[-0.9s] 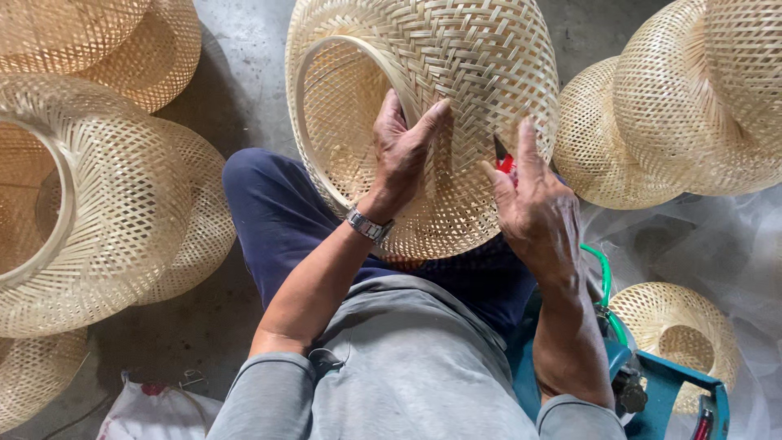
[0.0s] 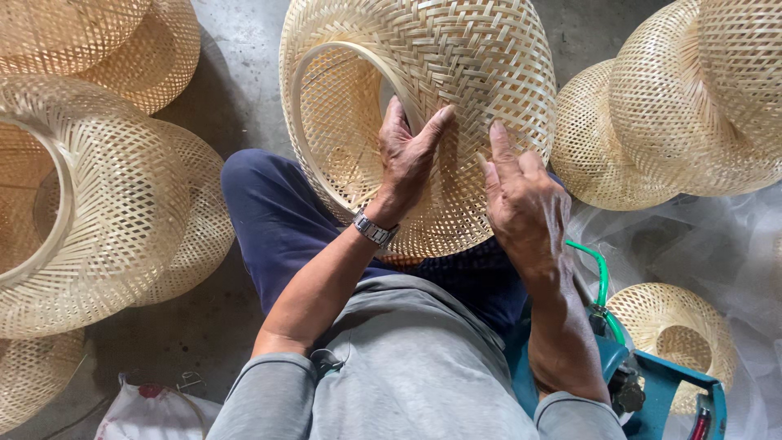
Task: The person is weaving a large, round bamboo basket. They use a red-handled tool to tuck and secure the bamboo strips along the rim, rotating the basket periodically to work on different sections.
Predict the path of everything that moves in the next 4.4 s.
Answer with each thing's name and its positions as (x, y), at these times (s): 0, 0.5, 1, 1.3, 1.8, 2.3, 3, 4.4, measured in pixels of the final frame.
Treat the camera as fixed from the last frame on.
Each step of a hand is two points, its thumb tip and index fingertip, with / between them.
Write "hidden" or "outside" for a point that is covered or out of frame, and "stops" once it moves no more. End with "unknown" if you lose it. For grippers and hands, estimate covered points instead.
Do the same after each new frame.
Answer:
large round woven bamboo basket: (417, 122) (417, 123) (420, 120) (420, 117) (419, 116) (417, 107) (406, 87) (411, 114)
red-handled cutting tool: hidden hidden (595, 164) (579, 182) (579, 180) (549, 170) (501, 148) (623, 123)
left hand: (446, 111)/(433, 91) (419, 103)/(425, 102) (387, 72)/(394, 77) (373, 68)/(392, 74) (380, 70)/(397, 75) (418, 90)/(424, 74) (465, 115)/(449, 82) (444, 107)/(439, 83)
right hand: (482, 167)/(496, 125) (484, 173)/(482, 132) (587, 164)/(630, 140) (566, 180)/(596, 160) (567, 180)/(598, 157) (534, 172)/(565, 133) (488, 162)/(536, 113) (614, 130)/(650, 92)

